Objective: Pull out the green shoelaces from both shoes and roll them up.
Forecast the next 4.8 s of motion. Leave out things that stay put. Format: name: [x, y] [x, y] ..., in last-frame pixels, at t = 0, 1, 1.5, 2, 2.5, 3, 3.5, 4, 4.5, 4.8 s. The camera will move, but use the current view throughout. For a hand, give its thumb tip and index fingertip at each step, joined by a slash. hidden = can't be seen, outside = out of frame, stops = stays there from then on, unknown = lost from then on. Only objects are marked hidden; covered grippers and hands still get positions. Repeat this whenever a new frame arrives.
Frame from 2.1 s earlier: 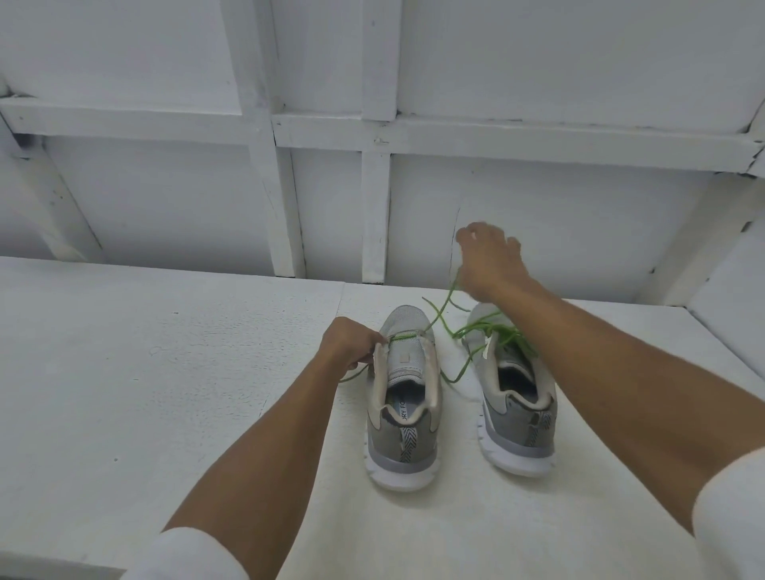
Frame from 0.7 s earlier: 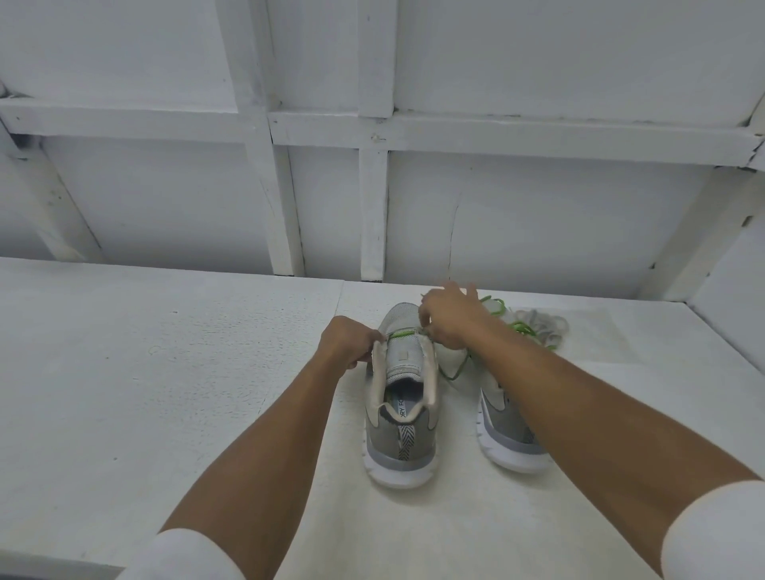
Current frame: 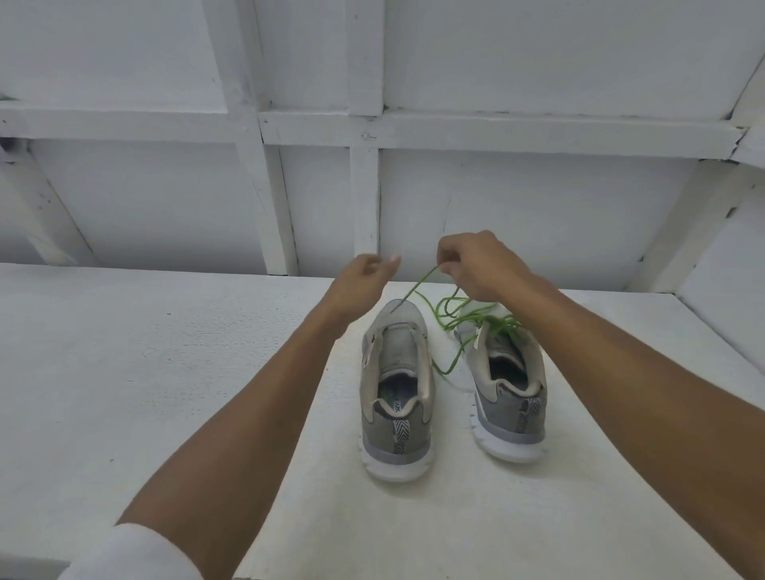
green shoelace: [435, 273] [477, 279] [463, 305] [460, 289] [455, 296] [421, 287] [424, 284] [450, 281] [444, 284] [450, 249]
left hand: [399, 253]/[387, 261] [473, 268]/[508, 294] [470, 284]/[486, 321] [457, 252]/[489, 310] [472, 251]/[457, 288] [434, 259]/[436, 290] [423, 275]/[428, 305] [445, 286]/[446, 319] [426, 286]/[431, 321] [423, 202]/[434, 217]
right hand: [446, 261]/[441, 267] [477, 279]/[478, 304] [482, 273]/[472, 282] [486, 259]/[476, 278] [469, 313]/[463, 309] [442, 277]/[454, 297] [432, 251]/[440, 245] [450, 275]/[438, 264] [459, 269]/[456, 257] [483, 262]/[489, 280]

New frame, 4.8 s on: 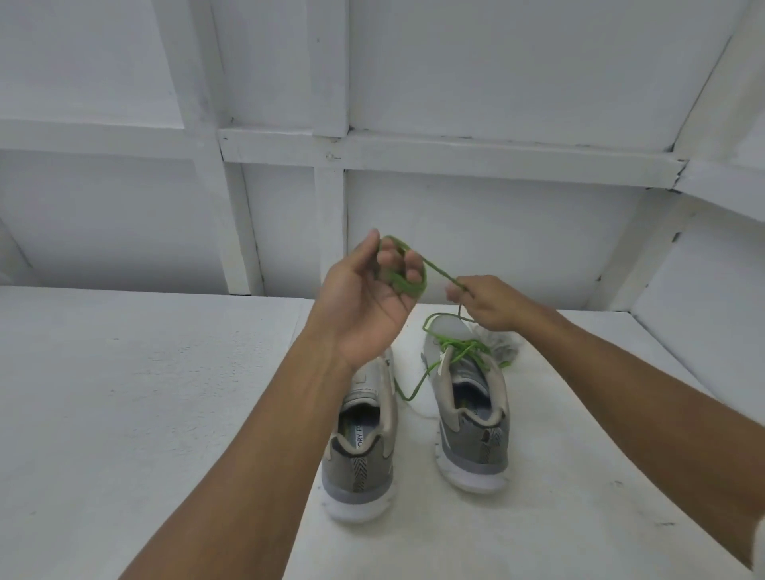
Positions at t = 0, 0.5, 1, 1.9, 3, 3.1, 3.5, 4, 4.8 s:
green shoelace: [412, 275] [481, 298] [500, 358] hidden hidden hidden hidden hidden [595, 380]
left hand: [381, 231]/[390, 248] [453, 265]/[462, 305] [469, 234]/[480, 285] [486, 226]/[534, 319] [498, 303]/[500, 390] [495, 313]/[485, 380] [495, 329]/[475, 380] [510, 323]/[501, 372] [467, 360]/[457, 339]
right hand: [447, 285]/[454, 303] [507, 247]/[510, 269] [464, 343]/[467, 369] [505, 308]/[479, 301] [524, 321]/[508, 319] [513, 337]/[501, 326] [503, 369]/[495, 345] [508, 367]/[512, 365] [578, 355]/[581, 354]

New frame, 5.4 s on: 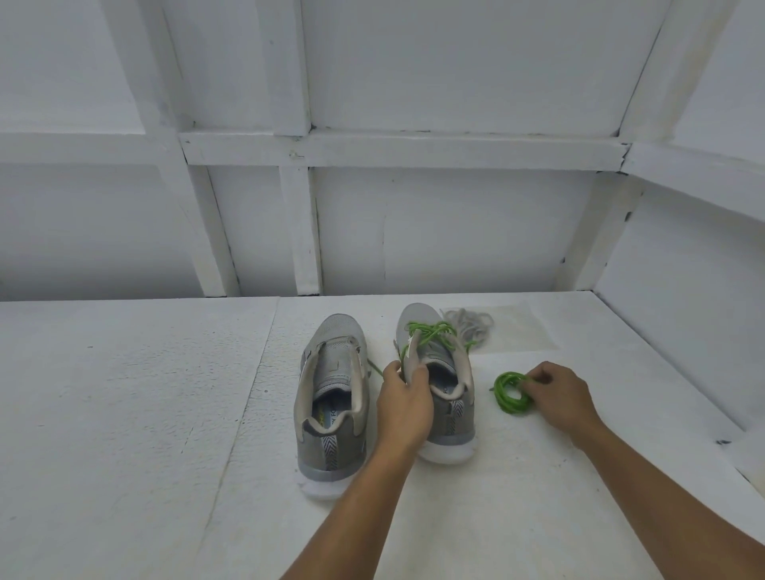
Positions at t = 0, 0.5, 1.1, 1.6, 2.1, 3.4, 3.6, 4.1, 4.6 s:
green shoelace: [513, 392] [505, 406] stops
green shoelace: [432, 332] [432, 332] [432, 332] [432, 332] [419, 346] [416, 350] [410, 347] [430, 343] [433, 345]
gray sneaker: [442, 387] [444, 389] [442, 398] [444, 403] stops
left hand: [420, 361]/[409, 357] [414, 360]/[395, 358] [413, 359]/[413, 369] [417, 370]/[401, 366] [410, 358]/[405, 377] [397, 366]/[409, 374] stops
right hand: [522, 383]/[524, 388] [513, 357]/[515, 346] [452, 362]/[445, 348] [452, 371]/[446, 353] [434, 354]/[425, 348] [411, 358]/[406, 352] [419, 345]/[417, 346] [490, 285]/[484, 290] [498, 299]/[497, 308]

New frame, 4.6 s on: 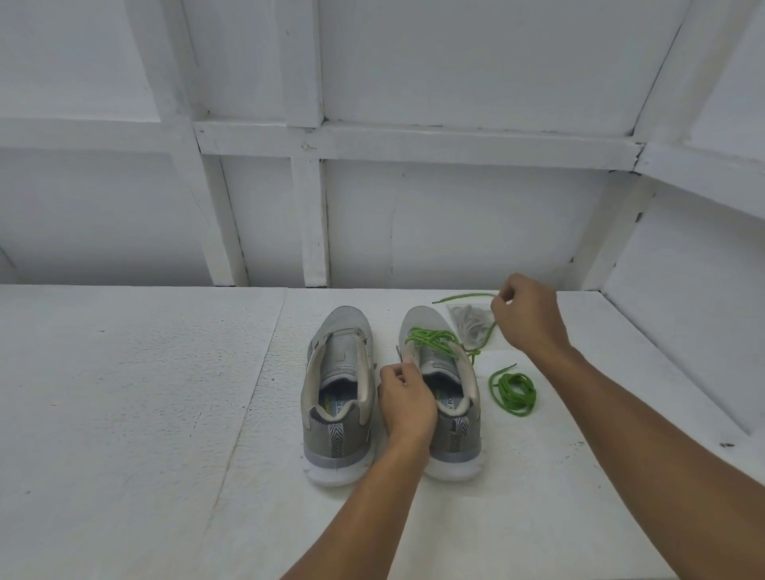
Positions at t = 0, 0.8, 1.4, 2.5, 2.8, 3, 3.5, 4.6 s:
green shoelace: [440, 338] [449, 336] [470, 334] [465, 333] [443, 337] [439, 336] stops
left hand: [403, 354]/[414, 369] [440, 332]/[445, 310] [458, 350]/[452, 341] [448, 333]/[449, 330] [425, 301]/[421, 302] [396, 279]/[393, 283] [354, 235]/[352, 244] [423, 345]/[412, 342]
right hand: [506, 295]/[504, 304] [478, 326]/[477, 335] [472, 352]/[481, 386] [475, 353]/[480, 384] [475, 351]/[482, 385] [477, 354]/[486, 387] [476, 354]/[484, 386] [458, 334]/[455, 331]

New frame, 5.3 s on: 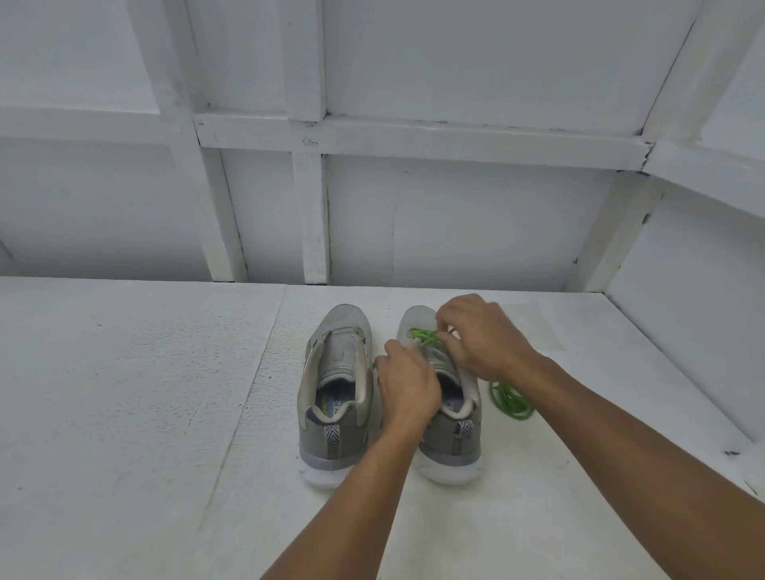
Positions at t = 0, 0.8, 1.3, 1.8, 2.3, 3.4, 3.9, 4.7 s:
green shoelace: [427, 338] [434, 337] [419, 336] [426, 338] [435, 338] [444, 341] [462, 333] [458, 341]
left hand: [407, 341]/[404, 352] [399, 346]/[404, 357] [401, 347]/[405, 359] [400, 347]/[405, 360] [399, 347]/[404, 357] [424, 327]/[430, 319] [452, 340]/[446, 337] [440, 314]/[436, 311]
right hand: [440, 328]/[442, 332] [472, 291]/[472, 290] [426, 328]/[426, 329] [416, 339]/[409, 329] [458, 297]/[454, 305] [461, 323]/[469, 341] [468, 342]/[474, 370] [475, 346]/[474, 373]

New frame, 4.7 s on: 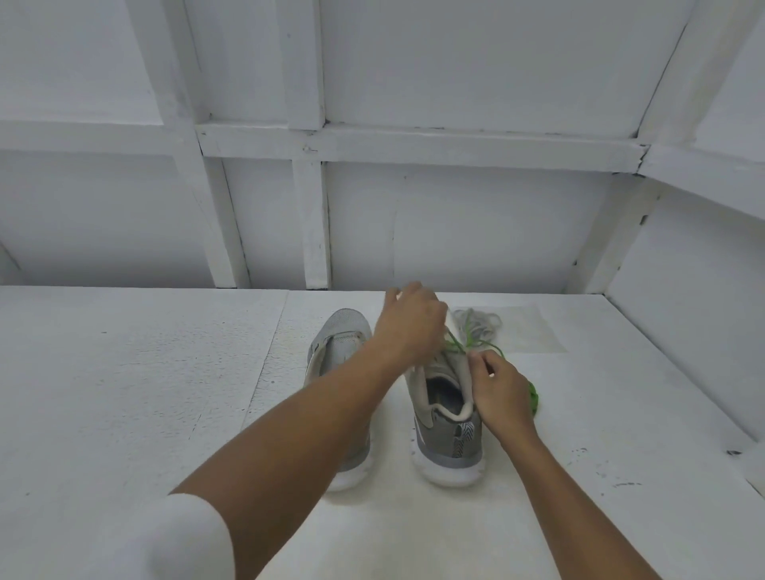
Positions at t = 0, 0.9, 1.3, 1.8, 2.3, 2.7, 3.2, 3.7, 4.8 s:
green shoelace: [458, 344] [436, 342] [430, 342] [437, 344] [429, 341] stops
left hand: [440, 317]/[436, 315] [424, 291]/[419, 296] [388, 325]/[383, 317] [395, 336]/[395, 324] [420, 338]/[405, 348] [405, 345]/[414, 363] stops
right hand: [475, 349]/[474, 376] [477, 351]/[478, 383] [476, 351]/[478, 382] [476, 350]/[474, 378] [450, 347]/[451, 345] [422, 342]/[422, 342] [432, 343]/[423, 329] [458, 306]/[459, 287] [436, 326]/[432, 328]

